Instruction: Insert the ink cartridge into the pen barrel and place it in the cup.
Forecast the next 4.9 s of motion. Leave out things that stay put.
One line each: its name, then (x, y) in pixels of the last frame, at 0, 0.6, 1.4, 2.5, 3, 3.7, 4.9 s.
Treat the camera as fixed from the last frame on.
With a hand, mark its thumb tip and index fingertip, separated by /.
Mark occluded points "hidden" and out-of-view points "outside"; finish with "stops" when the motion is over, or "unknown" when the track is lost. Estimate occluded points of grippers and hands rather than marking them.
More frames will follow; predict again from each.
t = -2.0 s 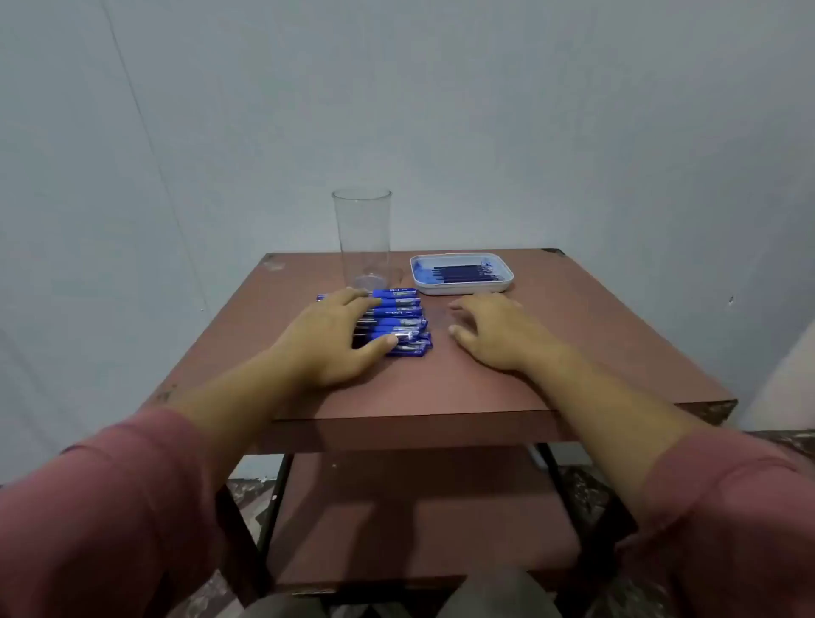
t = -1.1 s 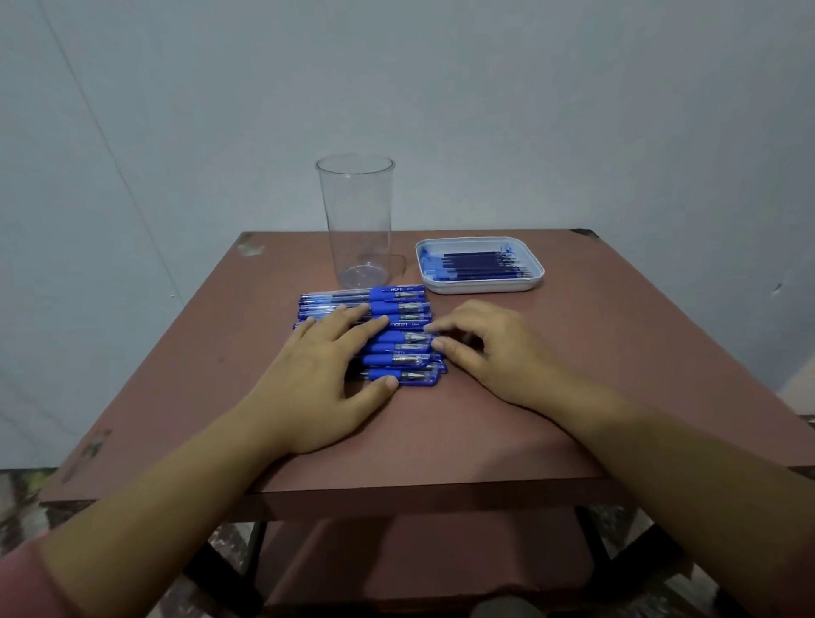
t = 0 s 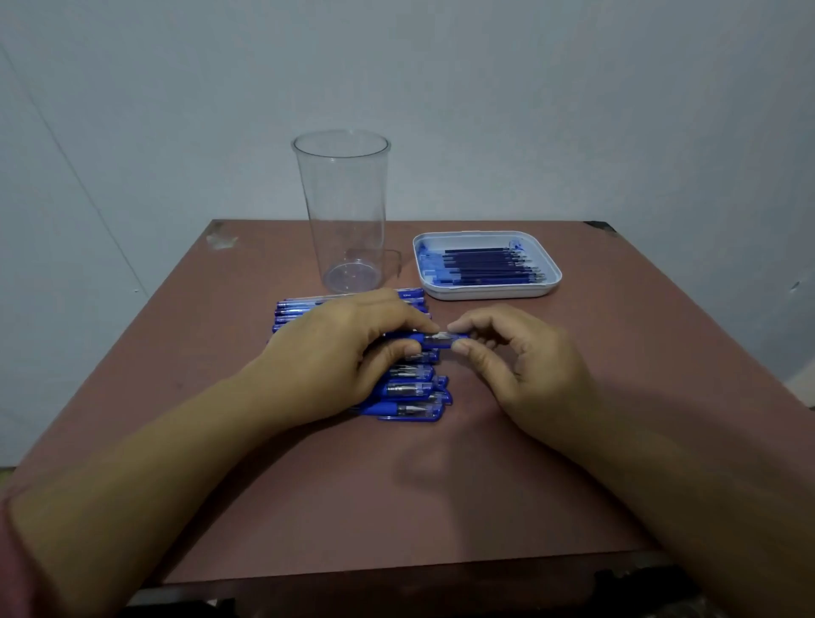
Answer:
blue gel pen: (392, 340) (382, 333) (375, 328) (376, 324) (376, 324) (377, 324) (370, 320)
clear pen cap with blue clip: (446, 340) (461, 335) (461, 364) stops
silver pen nose cone: (434, 342) (425, 333) (422, 326) (434, 326) (433, 326) (434, 326) hidden
left hand: (415, 340)/(431, 324) (401, 336)/(417, 313) (406, 334)/(410, 309) (403, 331)/(414, 306) (406, 332)/(416, 308) (406, 334)/(415, 309) (395, 327)/(407, 304)
right hand: (455, 341)/(447, 328) (474, 332)/(466, 323) (425, 318)/(419, 321) (443, 321)/(443, 317) (440, 324)/(441, 313) (442, 317)/(439, 324) (476, 322)/(455, 321)

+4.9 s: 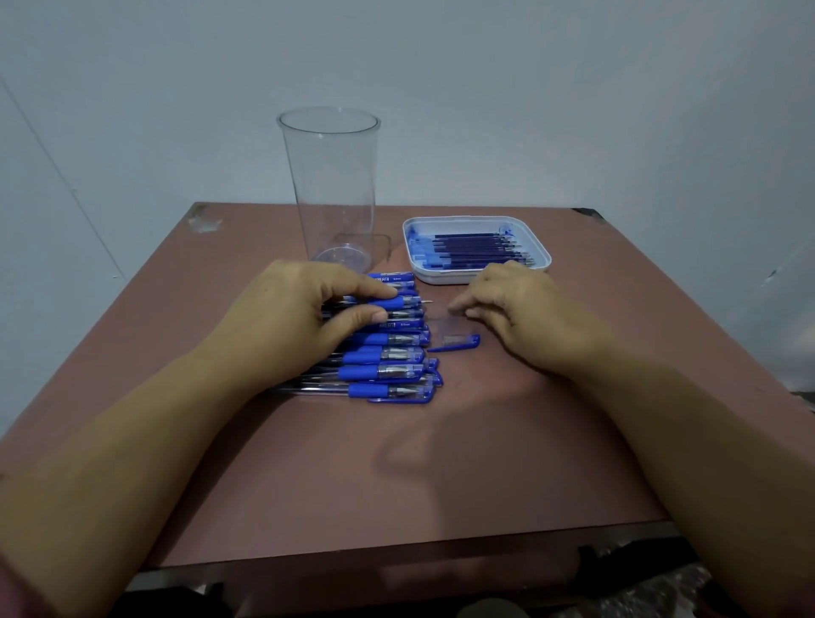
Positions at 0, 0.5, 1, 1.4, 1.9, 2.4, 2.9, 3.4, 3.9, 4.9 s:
blue gel pen: (359, 303) (360, 304) (363, 303) (362, 306) (346, 292) (343, 291) (345, 294) (345, 292) (345, 289) (351, 286)
blue ink cartridge: (364, 303) (365, 304) (433, 302) (445, 305) (478, 282) (476, 302) stops
left hand: (386, 308)/(397, 286) (388, 311)/(401, 289) (389, 311)/(400, 287) (393, 314)/(403, 288) (372, 298)/(379, 275) (366, 296)/(374, 273) (373, 297)/(381, 276) (373, 297)/(382, 275) (372, 296)/(382, 272) (375, 295)/(384, 266)
right hand: (466, 306)/(445, 305) (459, 310)/(433, 281) (460, 300)/(452, 290) (455, 307)/(447, 289) (503, 280)/(499, 272) (499, 299)/(490, 292) (461, 333)/(460, 325) (474, 285)/(469, 271) (480, 257)/(472, 245) (478, 285)/(475, 270)

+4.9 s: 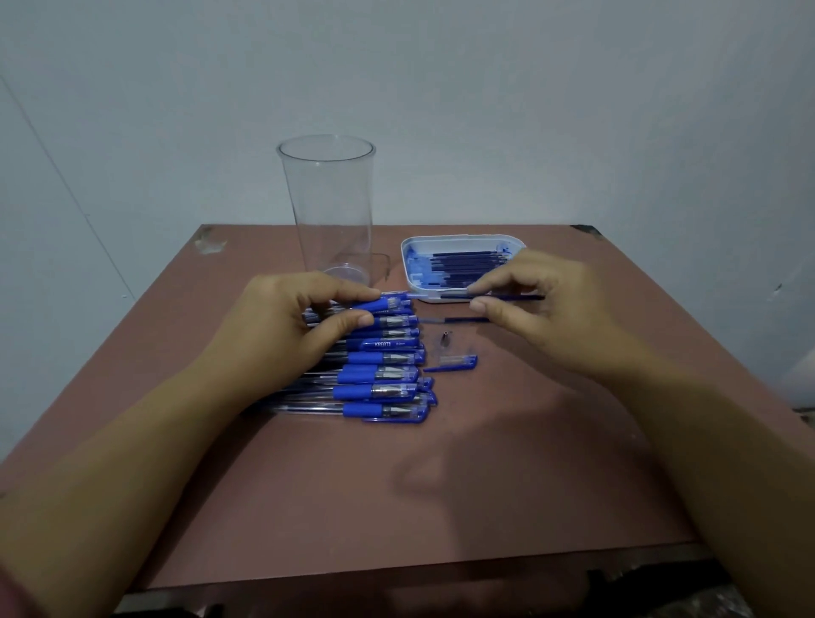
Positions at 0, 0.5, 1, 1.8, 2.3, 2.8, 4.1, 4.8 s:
blue gel pen: (346, 307) (346, 308) (352, 323) (351, 322) (348, 318) (349, 317) (355, 321) (355, 323)
silver pen nose cone: (444, 340) (444, 340) (444, 340) (444, 340) (444, 337) (437, 307) (417, 319) (416, 321)
blue ink cartridge: (481, 296) (473, 304) (447, 322) (382, 320) (359, 318) (359, 317) hidden hidden
left hand: (370, 316)/(379, 287) (371, 314)/(378, 289) (380, 330)/(390, 307) (381, 328)/(391, 303) (376, 326)/(389, 303) (374, 324)/(387, 302) (382, 328)/(391, 304) (382, 329)/(393, 304)
right hand: (472, 304)/(468, 290) (467, 308)/(464, 297) (445, 324)/(433, 305) (437, 321)/(423, 307) (441, 334)/(425, 320) (441, 311)/(434, 299) (419, 319)/(413, 301) (418, 323)/(415, 305)

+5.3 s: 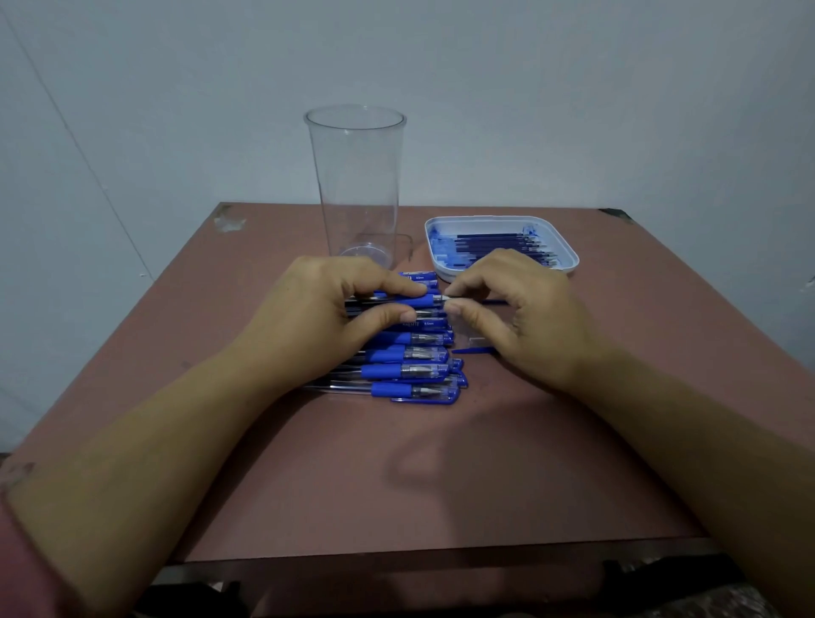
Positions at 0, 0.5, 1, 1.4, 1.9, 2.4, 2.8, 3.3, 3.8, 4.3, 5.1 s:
blue gel pen: (385, 301) (387, 300) (376, 296) (380, 297) (389, 302) (434, 252) (431, 187) (414, 53) (368, 194) stops
clear pen cap with blue clip: (475, 347) (475, 347) (483, 342) (484, 296) (459, 303) (498, 240) (500, 146) (486, 21) (386, 155) stops
silver pen nose cone: (444, 299) (444, 299) (441, 293) (449, 296) (447, 301) (486, 242) (488, 154) (473, 26) (383, 161) stops
blue ink cartridge: hidden hidden hidden hidden hidden (417, 256) (410, 200) (391, 63) (360, 210) stops
left hand: (415, 309)/(426, 281) (418, 310)/(427, 282) (411, 305)/(416, 281) (414, 307)/(423, 279) (417, 307)/(420, 288) (401, 316)/(387, 246) (378, 392)/(357, 283) (380, 389)/(357, 282) (377, 388)/(358, 278) (377, 389)/(358, 281) (380, 383)/(364, 278)
right hand: (452, 296)/(451, 294) (448, 297)/(450, 296) (480, 347)/(475, 338) (480, 301)/(474, 286) (452, 303)/(447, 290) (482, 249)/(483, 235) (482, 150)/(485, 125) (482, 28)/(518, 5) (403, 119)/(395, 116) (432, 269)/(424, 249) (435, 294)/(431, 288)

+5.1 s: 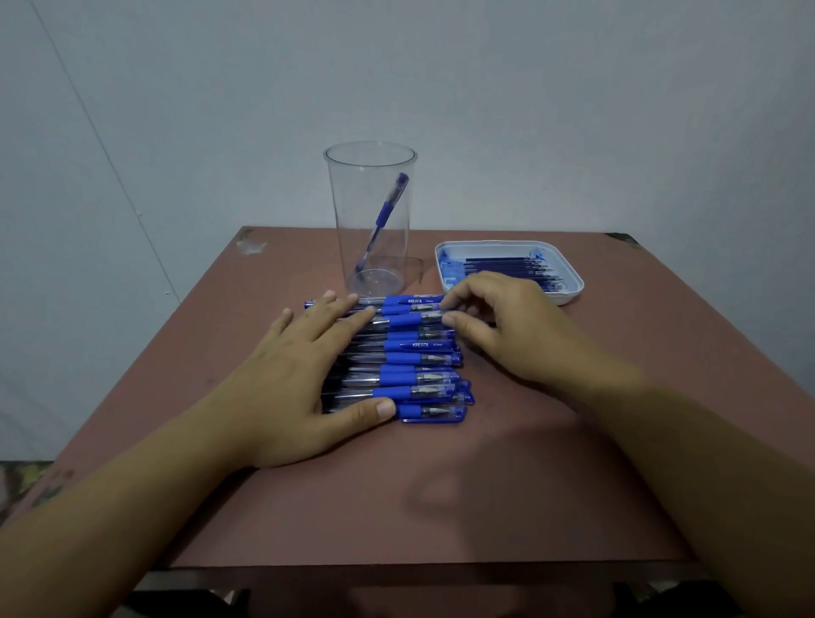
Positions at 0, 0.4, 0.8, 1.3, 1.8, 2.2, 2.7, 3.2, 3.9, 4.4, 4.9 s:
blue gel pen: (385, 321) (407, 305) (407, 320) (412, 326) (386, 316) (389, 318) (399, 325) (398, 322) (398, 323) (398, 324) (392, 319)
clear pen cap with blue clip: (436, 317) (466, 301) (463, 318) (471, 318) (495, 347) (497, 360) stops
silver pen nose cone: (432, 317) (460, 300) (454, 318) (461, 319) (442, 310) (445, 314) (452, 322) (458, 323) (454, 323) (459, 325) (476, 314)
left hand: (389, 401)/(376, 301) (434, 320)/(446, 286) (417, 325)/(444, 308) (424, 328)/(445, 303) (411, 322)/(419, 294) (412, 321)/(421, 297) (424, 330)/(434, 304) (423, 330)/(433, 303) (423, 330)/(434, 304) (423, 330)/(435, 304) (422, 328)/(425, 299)
right hand: (443, 316)/(439, 311) (473, 295)/(472, 295) (461, 321)/(461, 312) (477, 320)/(474, 310) (503, 344)/(508, 342) (495, 366)/(491, 356) (455, 324)/(451, 318) (452, 333)/(452, 312) (452, 322)/(449, 307) (449, 336)/(446, 315) (474, 317)/(463, 301)

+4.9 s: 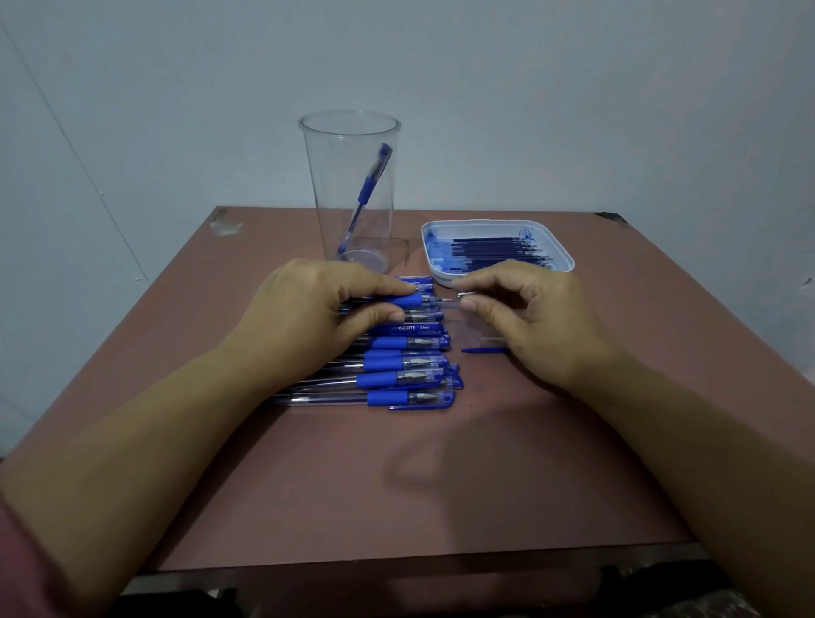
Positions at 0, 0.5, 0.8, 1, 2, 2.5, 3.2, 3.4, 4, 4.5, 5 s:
silver pen nose cone: (465, 296) (469, 333) stops
blue ink cartridge: (383, 301) (379, 301) (381, 301) (386, 302) (479, 301) (510, 291) (493, 303) (492, 304) (502, 308) stops
blue ink cartridge: hidden hidden hidden hidden hidden hidden hidden hidden hidden (498, 248) (519, 286)
left hand: (408, 311)/(411, 280) (400, 308)/(408, 280) (404, 311)/(412, 282) (409, 309)/(416, 281) (415, 312)/(421, 282) (403, 301)/(403, 272) (396, 303)/(403, 273) (397, 303)/(404, 271) (399, 300)/(407, 263) stops
right hand: (463, 299)/(451, 282) (476, 322)/(448, 319) (476, 314)/(450, 299) (450, 312)/(439, 287) (473, 306)/(461, 290) (504, 290)/(491, 278) (487, 300)/(478, 289) (486, 299)/(477, 288) (499, 259)/(492, 250) (499, 250)/(500, 250) (504, 294)/(505, 281)

